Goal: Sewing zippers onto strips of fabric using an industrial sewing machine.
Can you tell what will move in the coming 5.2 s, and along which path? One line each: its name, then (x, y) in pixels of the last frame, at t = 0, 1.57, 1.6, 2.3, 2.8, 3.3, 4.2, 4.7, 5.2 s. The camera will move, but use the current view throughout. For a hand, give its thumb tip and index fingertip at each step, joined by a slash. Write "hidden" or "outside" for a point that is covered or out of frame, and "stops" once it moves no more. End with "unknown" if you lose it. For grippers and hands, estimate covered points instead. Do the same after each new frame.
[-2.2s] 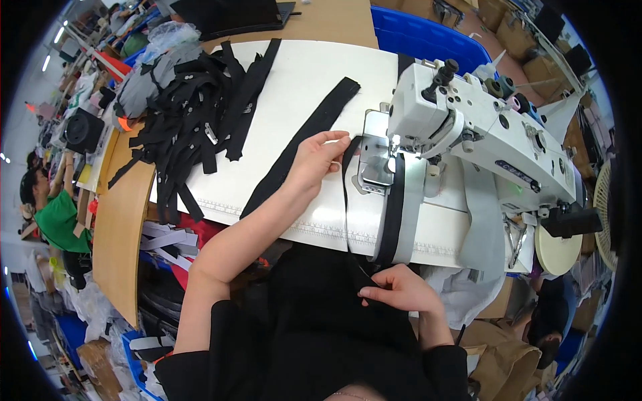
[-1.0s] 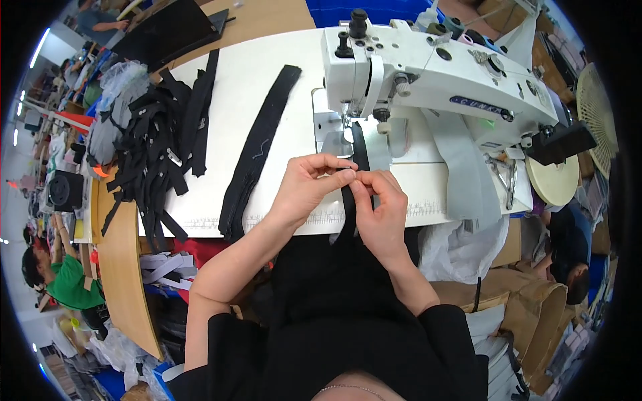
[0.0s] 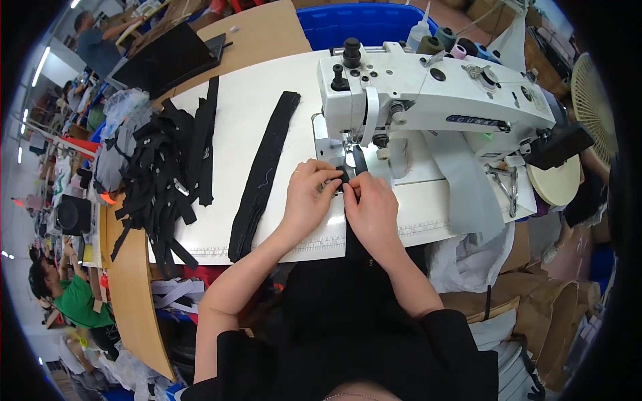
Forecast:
black fabric strip: (353, 241) (354, 226) (354, 226) (353, 226) (352, 225) (350, 211) (352, 225) (352, 220) (353, 241)
black zipper: (361, 163) (361, 163) (361, 163) (361, 163) (361, 163) (369, 218) (365, 226) (366, 223) (370, 248)
gray fabric strip: (379, 168) (379, 168) (379, 168) (379, 168) (379, 168) (379, 168) (379, 168) (379, 168) (384, 237)
left hand: (335, 184)/(337, 170) (338, 165)/(339, 153) (339, 162)/(338, 150) (338, 155)/(332, 150) (338, 153)/(332, 147) (352, 214)/(342, 213) (345, 264)/(344, 274) (370, 253)/(373, 260) (371, 297)/(371, 300)
right hand: (347, 188)/(354, 190) (358, 179)/(370, 183) (358, 178)/(371, 183) (359, 174)/(373, 180) (356, 174)/(371, 177) (365, 245)/(376, 246) (360, 272)/(374, 274) (366, 278)/(369, 271) (371, 322)/(372, 330)

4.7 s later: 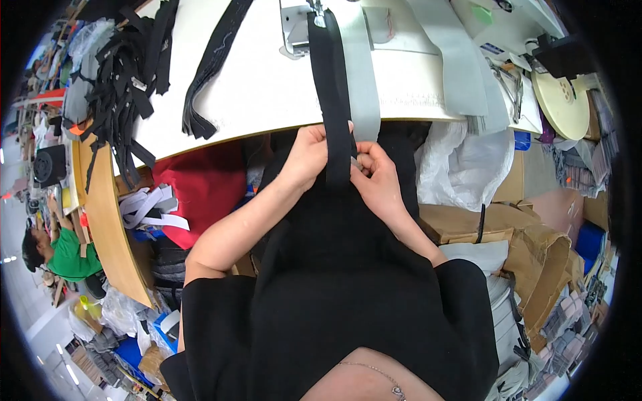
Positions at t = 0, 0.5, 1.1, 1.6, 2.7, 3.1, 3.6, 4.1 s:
black fabric strip: (326, 90) (327, 114) (328, 125) (322, 112) (324, 116) (315, 107) (317, 91) (320, 97)
black zipper: (342, 90) (347, 119) (350, 134) (351, 137) (345, 127) (341, 117) stops
gray fabric strip: (364, 90) (366, 115) (366, 126) (366, 128) (362, 121) stops
left hand: (348, 129)/(352, 139) (351, 185)/(351, 189) (354, 192)/(354, 192) (322, 147)/(340, 143) (330, 137)/(336, 131) (310, 107)/(294, 77) (303, 53)/(310, 40) (310, 58)/(320, 46)
right hand: (345, 163)/(348, 154) (351, 217)/(353, 228) (352, 239)/(359, 224) (360, 237)/(357, 230) (357, 241)/(351, 233) (354, 238)/(349, 230) stops

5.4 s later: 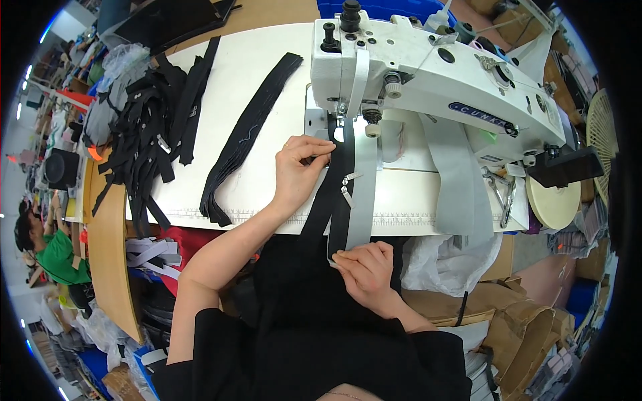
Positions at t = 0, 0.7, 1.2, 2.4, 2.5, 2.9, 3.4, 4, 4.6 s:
black fabric strip: (325, 190) (332, 175) (332, 164) (335, 128) (336, 126) hidden hidden hidden (309, 45)
black zipper: (343, 180) (344, 167) (346, 162) (348, 136) (348, 132) hidden hidden hidden hidden
gray fabric strip: (365, 180) (365, 170) (365, 164) (362, 141) (361, 136) hidden hidden hidden hidden
gray fabric strip: (456, 175) (456, 175) (456, 175) (456, 175) (456, 175) (456, 175) (455, 166) (371, 186) (354, 234)
left hand: (325, 156)/(333, 148) (323, 157)/(332, 145) (323, 161)/(337, 145) (331, 160)/(336, 149) (330, 159)/(335, 149) (334, 159)/(337, 152) (331, 156)/(335, 150) (386, 183)/(389, 182) (361, 200)/(363, 195)
right hand: (339, 263)/(338, 257) (340, 230)/(342, 223) (345, 214)/(345, 205) (354, 179)/(351, 170) (353, 179)/(351, 169) (371, 182)/(375, 166) (451, 184)/(459, 176) (357, 258)/(367, 256) (375, 185)/(377, 185)

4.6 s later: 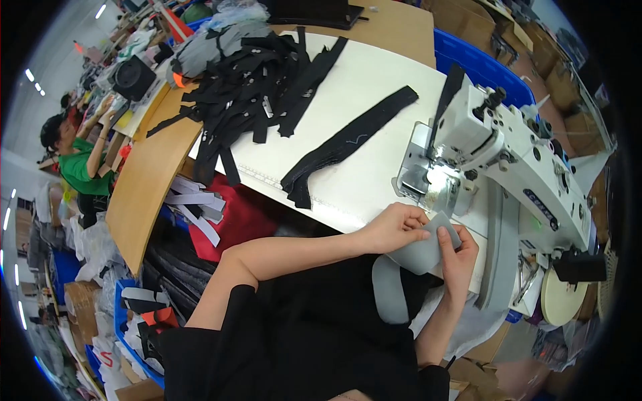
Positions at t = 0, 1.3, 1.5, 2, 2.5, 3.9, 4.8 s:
gray fabric strip: (406, 263) (379, 273) (377, 286) (382, 297) (382, 300) (428, 279) (431, 260)
black zipper: hidden (369, 175) (361, 194) (415, 263) (414, 270) (421, 257) (410, 252)
left hand: (425, 236)/(427, 233) (364, 145)/(372, 149) (343, 131)/(357, 137) (408, 268)/(421, 255) (414, 268)/(410, 262) (434, 243)/(437, 235) (419, 234)/(422, 227)
right hand: (441, 229)/(440, 230) (393, 249)/(396, 254) (387, 276)/(391, 281) (441, 263)/(441, 269) (439, 260)/(445, 263) (454, 243)/(460, 250) (441, 225)/(447, 223)

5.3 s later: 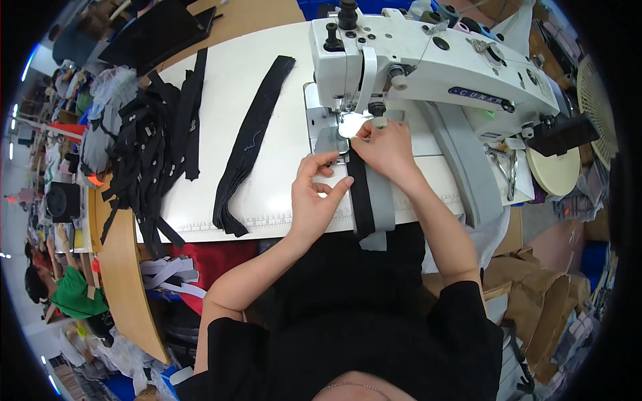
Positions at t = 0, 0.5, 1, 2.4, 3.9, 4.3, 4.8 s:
gray fabric strip: (382, 206) (383, 196) (383, 195) (377, 166) stops
black zipper: (362, 206) (360, 191) (360, 188) (357, 169) stops
black fabric strip: (249, 140) (249, 140) (249, 140) (313, 183) (346, 209) (346, 199) (347, 219)
left hand: (349, 183)/(338, 156) (324, 117)/(337, 94) (319, 107)/(319, 90) (275, 128)/(288, 129) (349, 172)/(357, 165) (342, 160)/(346, 155) (326, 145)/(326, 134)
right hand: (357, 143)/(365, 143) (354, 129)/(365, 131) (354, 127)/(373, 131) (350, 231)/(361, 233) (349, 187)/(354, 184) (346, 183)/(353, 186) (338, 153)/(347, 154)

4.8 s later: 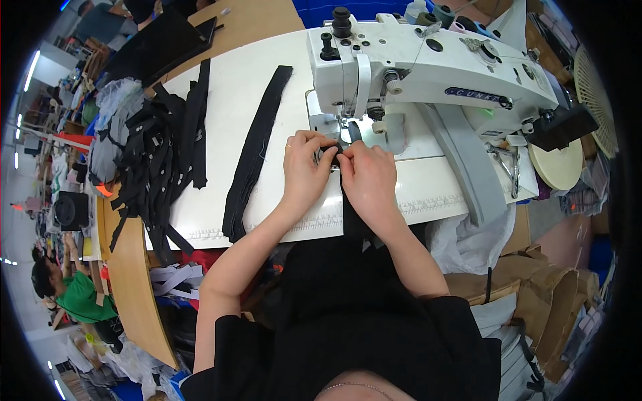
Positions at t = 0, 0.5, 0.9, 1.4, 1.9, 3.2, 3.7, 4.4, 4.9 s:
gray fabric strip: (373, 138) (373, 138) (373, 138) (373, 138) (373, 138) (373, 138) (373, 138) (373, 138) (387, 216)
black zipper: (356, 135) (356, 135) (356, 135) (356, 135) (356, 135) (369, 190) (366, 199) (366, 204) (370, 224)
black fabric strip: (352, 223) (351, 218) (350, 210) (350, 208) (350, 204) (350, 183) (330, 204) (351, 198) (355, 214)
left hand: (329, 150)/(329, 139) (334, 166)/(339, 146) (336, 169)/(341, 145) (335, 137)/(331, 125) (332, 131)/(327, 125) (352, 202)/(339, 201) (307, 214)/(323, 212) (359, 243)/(362, 235) (373, 260)/(373, 265)
right hand: (341, 158)/(349, 158) (347, 160)/(355, 159) (352, 156)/(360, 157) (350, 155)/(365, 156) (351, 150)/(368, 153) (362, 232)/(373, 236) (364, 245)/(379, 246) (364, 245)/(371, 250) (374, 293)/(378, 293)

